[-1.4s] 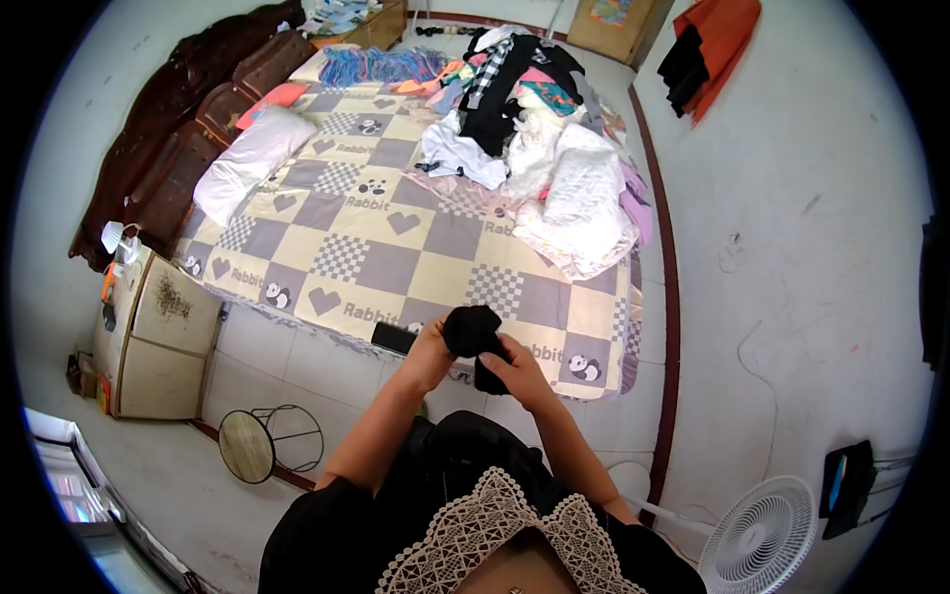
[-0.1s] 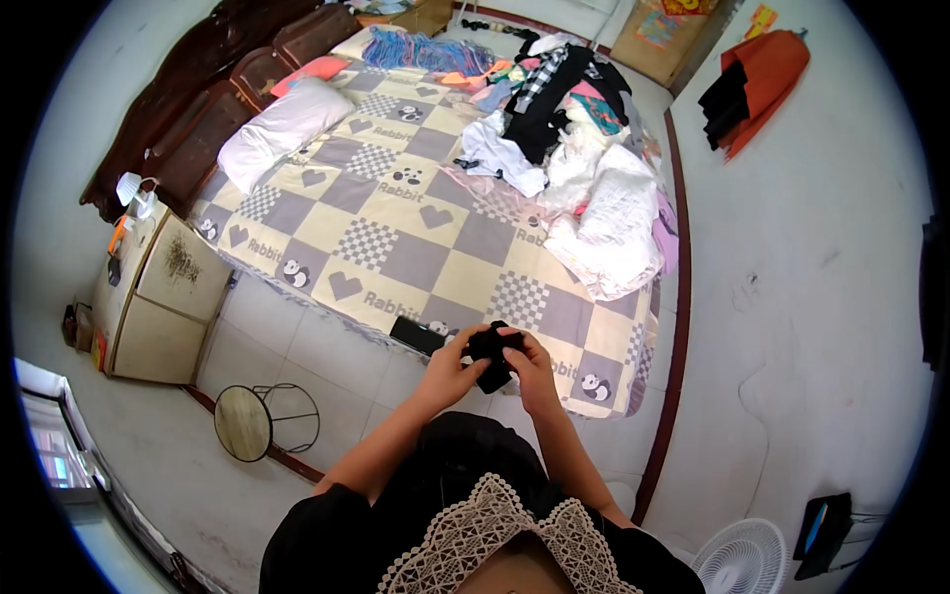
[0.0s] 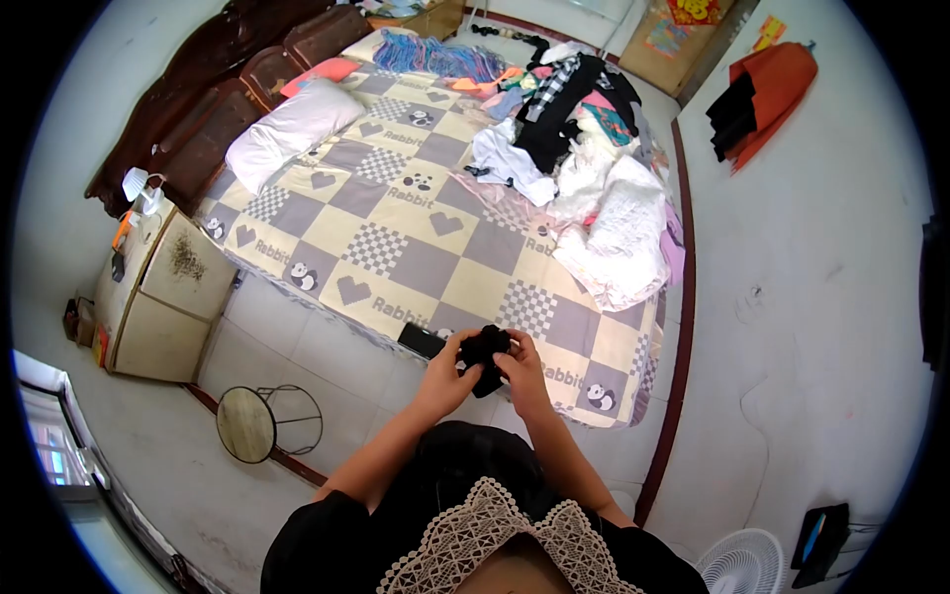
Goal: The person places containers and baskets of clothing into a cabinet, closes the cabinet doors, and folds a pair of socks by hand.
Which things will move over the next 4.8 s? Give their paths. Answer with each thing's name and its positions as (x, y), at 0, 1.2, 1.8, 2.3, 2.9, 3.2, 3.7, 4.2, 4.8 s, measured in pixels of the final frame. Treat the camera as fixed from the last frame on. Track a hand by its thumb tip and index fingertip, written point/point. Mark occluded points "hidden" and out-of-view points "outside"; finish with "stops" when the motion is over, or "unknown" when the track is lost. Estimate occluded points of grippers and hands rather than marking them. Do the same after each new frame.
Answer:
black socks: (485, 353) (412, 280) (358, 283) (290, 299) (320, 326) (300, 335) (278, 337) (254, 342) (310, 330)
left hand: (481, 368)/(476, 333) (399, 283)/(398, 267) (358, 287)/(350, 278) (266, 307)/(280, 292) (289, 326)/(315, 310) (271, 334)/(289, 321) (268, 330)/(266, 334) (261, 351)/(241, 345) (293, 344)/(274, 321)
right hand: (498, 351)/(497, 336) (438, 265)/(424, 267) (380, 270)/(378, 277) (304, 272)/(299, 274) (297, 285)/(296, 291) (305, 322)/(303, 333) (286, 330)/(279, 339) (279, 338)/(273, 335) (326, 307)/(320, 316)

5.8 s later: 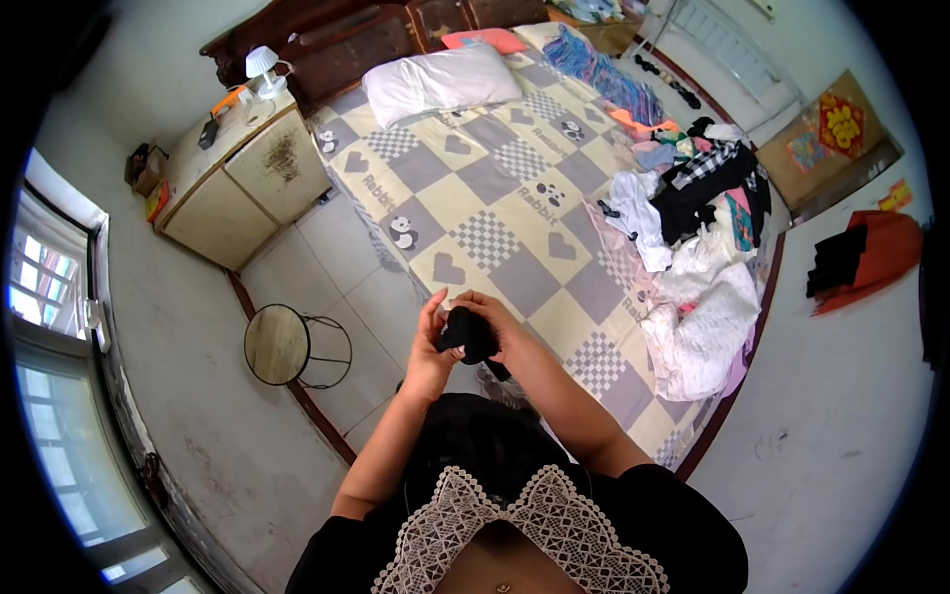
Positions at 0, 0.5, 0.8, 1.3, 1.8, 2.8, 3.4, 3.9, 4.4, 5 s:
black socks: (468, 334) (399, 327) (341, 310) (266, 254) (264, 175) (245, 158) (247, 166) hidden hidden hidden
stained cream cabinet door: (279, 168) (279, 168) (279, 168) (279, 168) (279, 168) (281, 161) (302, 174) (291, 175) (277, 166) (277, 166)
left hand: (468, 348)/(453, 305) (399, 324)/(376, 311) (332, 302)/(318, 295) (263, 252)/(258, 259) (264, 180)/(255, 186) (235, 165)/(228, 157) (263, 176)/(257, 172) (250, 178)/(244, 173) (226, 168)/(212, 158) (224, 164)/(213, 149)
right hand: (457, 301)/(451, 306) (389, 313)/(375, 315) (341, 296)/(326, 299) (273, 243)/(274, 239) (265, 158)/(269, 167) (243, 151)/(251, 152) (245, 162)/(249, 165) (254, 155)/(259, 149) (239, 164)/(234, 165) (266, 114)/(262, 113)

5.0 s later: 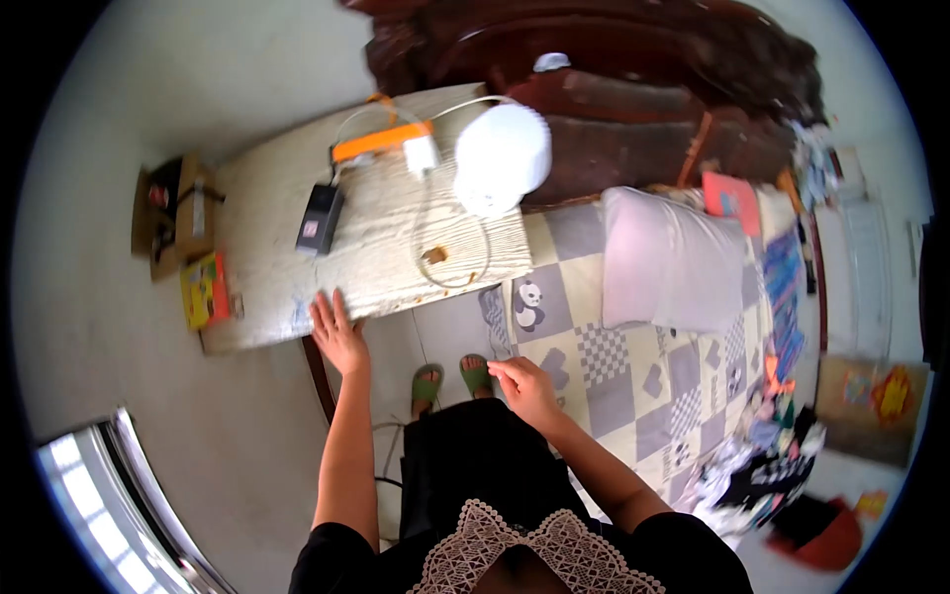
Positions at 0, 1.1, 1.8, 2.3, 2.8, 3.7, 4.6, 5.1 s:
left hand: (357, 323)/(337, 293) (608, 511)/(636, 491) (603, 593)/(622, 592) outside outside outside outside outside
right hand: (502, 375)/(494, 364) (601, 570)/(605, 563) outside outside outside outside outside outside

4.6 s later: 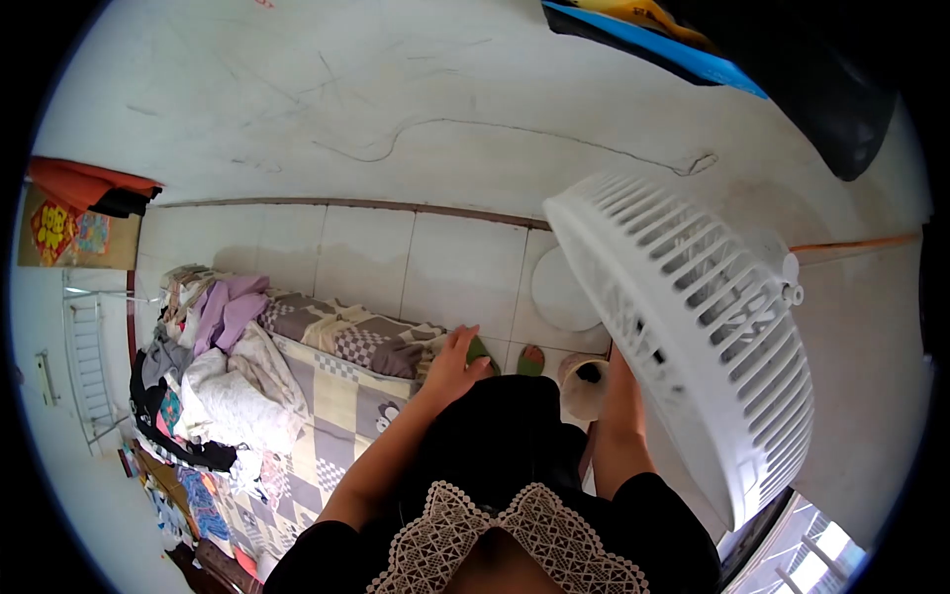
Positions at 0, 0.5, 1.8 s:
left hand: (485, 360)/(475, 326) (426, 326)/(419, 295) (238, 279)/(230, 280)
right hand: (635, 287)/(645, 288) (621, 287)/(636, 296) (225, 229)/(229, 224)

